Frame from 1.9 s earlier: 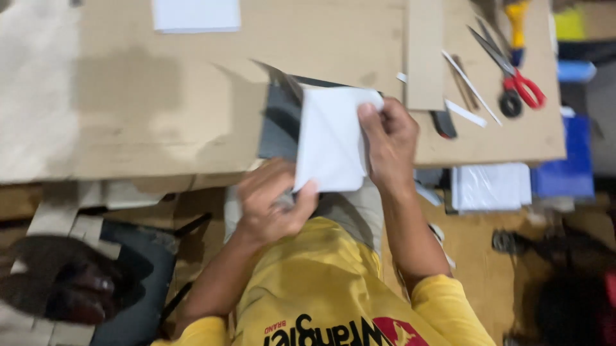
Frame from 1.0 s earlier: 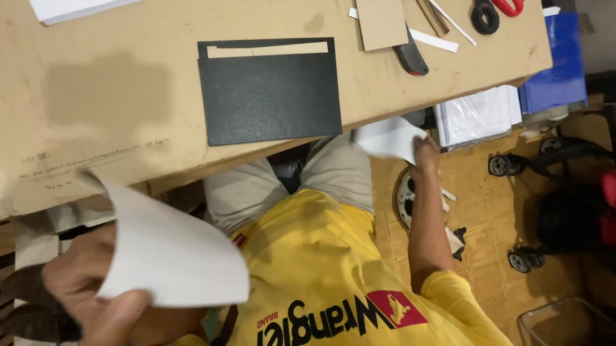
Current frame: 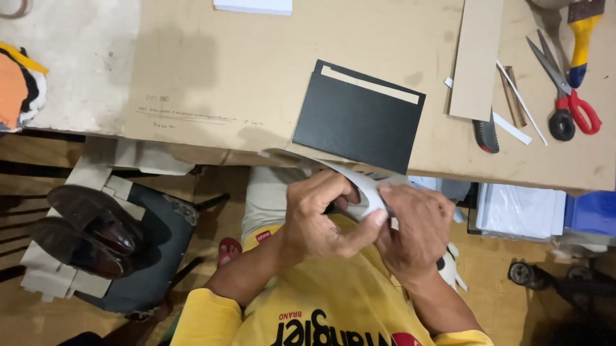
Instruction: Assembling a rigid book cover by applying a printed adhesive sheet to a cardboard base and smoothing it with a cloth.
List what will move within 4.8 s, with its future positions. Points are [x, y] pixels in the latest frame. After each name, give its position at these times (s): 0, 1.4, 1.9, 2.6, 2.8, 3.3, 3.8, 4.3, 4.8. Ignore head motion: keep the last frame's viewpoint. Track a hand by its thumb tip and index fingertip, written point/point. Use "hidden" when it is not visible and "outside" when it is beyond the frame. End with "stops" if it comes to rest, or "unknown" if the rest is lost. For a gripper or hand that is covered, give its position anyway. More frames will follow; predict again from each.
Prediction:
printed adhesive sheet: [351, 183] [415, 203] [383, 148] [359, 127] [359, 129] [357, 125] stops
left hand: [385, 213]/[354, 207] [324, 157]/[328, 129] [313, 128]/[317, 130] [306, 108]/[297, 97] [289, 120]/[298, 110] [311, 113]/[303, 82] [313, 112]/[302, 80] stops
right hand: [378, 205]/[381, 191] [472, 190]/[477, 181] [428, 165]/[433, 160] [412, 143]/[423, 132] [410, 141]/[418, 135] [412, 136]/[419, 132] [412, 134]/[421, 132] stops

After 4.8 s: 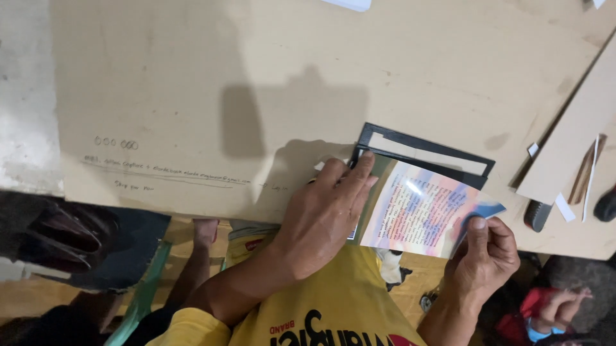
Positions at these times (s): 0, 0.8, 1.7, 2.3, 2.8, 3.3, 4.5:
left hand: [368, 186]/[371, 151] [386, 181]/[388, 153] [381, 183]/[382, 154] [380, 183]/[379, 153] [379, 183]/[380, 153] [390, 182]/[394, 154] [388, 183]/[390, 154]
right hand: [479, 221]/[484, 220] [478, 217]/[487, 209] [481, 208]/[490, 196] [481, 207]/[491, 194] [480, 206]/[490, 193] [476, 206]/[481, 195] [481, 206]/[488, 192]

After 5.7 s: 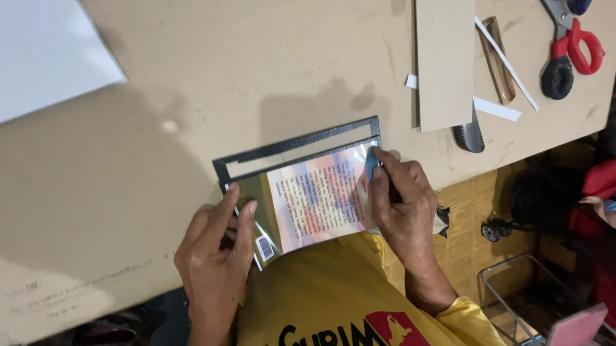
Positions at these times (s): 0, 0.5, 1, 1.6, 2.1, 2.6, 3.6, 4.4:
printed adhesive sheet: [308, 200] [311, 212] [313, 219] [316, 225] stops
left hand: [252, 216]/[236, 190] [259, 231]/[235, 191] [258, 244]/[241, 199] [304, 287]/[266, 236] [304, 255]/[293, 216] [314, 256]/[318, 234] [307, 225]/[278, 181] [284, 262]/[260, 215]
right hand: [379, 174]/[379, 153] [373, 184]/[378, 162] [379, 189]/[378, 168] [397, 248]/[392, 231] [329, 239]/[329, 177] [365, 212]/[361, 169] [350, 207]/[358, 158] [360, 245]/[359, 216]

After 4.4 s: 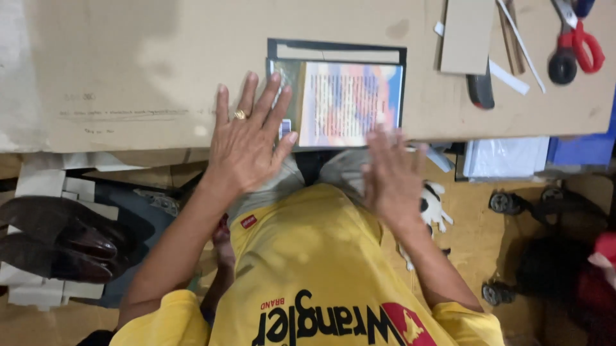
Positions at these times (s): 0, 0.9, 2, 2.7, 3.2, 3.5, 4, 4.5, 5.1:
black rigid book cover: [335, 94] [338, 96] [363, 100] [332, 117] [337, 149] [339, 160] [358, 100] [351, 84] [344, 90]
printed adhesive sheet: [335, 104] hidden [311, 96] hidden hidden hidden hidden hidden hidden
left hand: [296, 133]/[287, 83] [276, 159]/[289, 134] [273, 128]/[279, 111] [292, 129]/[292, 134] [281, 148]/[292, 137] [265, 125]/[283, 129] [298, 144]/[301, 148] [295, 137]/[299, 130] [297, 130]/[293, 109]
right hand: [364, 164]/[369, 130] [370, 146]/[388, 114] [436, 137]/[442, 113] [377, 152]/[386, 131] [364, 164]/[367, 138] [365, 182]/[368, 164] [389, 130]/[392, 106] [396, 103]/[383, 84] [379, 107]/[384, 88]

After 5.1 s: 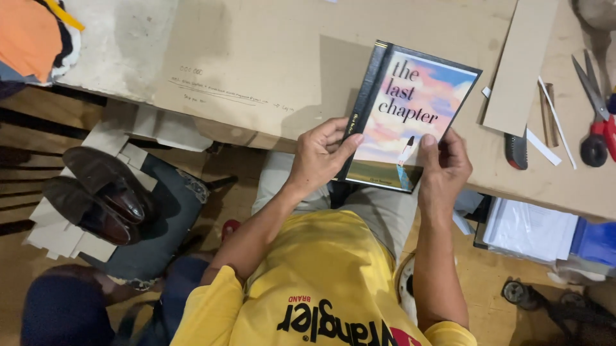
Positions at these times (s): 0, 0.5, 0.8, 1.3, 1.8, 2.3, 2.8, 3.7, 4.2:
black rigid book cover: [404, 117] [405, 124] [404, 116] [424, 132] [413, 131] [405, 124] [400, 124] [370, 88] [380, 84]
printed adhesive sheet: hidden [360, 131] [366, 117] [386, 173] [383, 170] [375, 166] [370, 162] [335, 115] [348, 114]
left hand: [359, 137]/[360, 119] [347, 109]/[348, 80] [354, 110]/[350, 85] [363, 184]/[361, 154] [358, 184]/[355, 153] [349, 179]/[346, 150] [341, 174]/[337, 146] unknown
right hand: [430, 137]/[437, 124] [450, 139]/[443, 119] [480, 114]/[479, 98] [479, 75]/[462, 62] [469, 69]/[450, 55] [456, 58]/[440, 46] [453, 51]/[450, 44] [417, 59]/[424, 47] [420, 51]/[434, 42]

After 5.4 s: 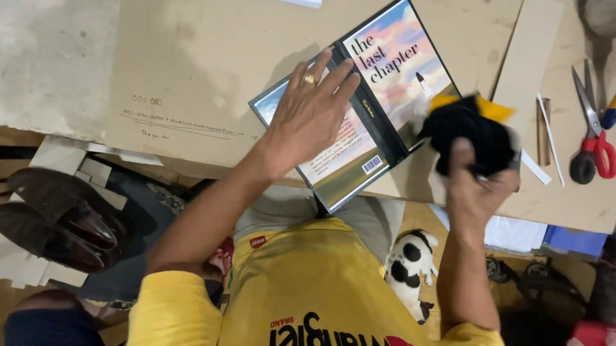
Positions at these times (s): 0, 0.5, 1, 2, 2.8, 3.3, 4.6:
black rigid book cover: [364, 106] [356, 96] [357, 94] [356, 91] [360, 94] [359, 95] [360, 113]
printed adhesive sheet: [325, 154] [320, 149] [321, 147] [321, 142] [323, 142] [323, 145] [332, 157]
orange, black and yellow cloth bundle: [469, 133] [386, 118] [390, 126] [406, 156] [407, 163] [371, 117] [417, 199]
left hand: [340, 107]/[353, 78] [333, 98]/[347, 77] [333, 103]/[349, 76] [327, 103]/[349, 76] [324, 96]/[348, 77] [326, 90]/[347, 77] [310, 92]/[315, 84]
right hand: [461, 140]/[467, 131] [396, 141]/[366, 108] [391, 141]/[369, 110] [398, 157]/[380, 128] [395, 175]/[389, 140] [359, 122]/[369, 90] [434, 178]/[433, 161]

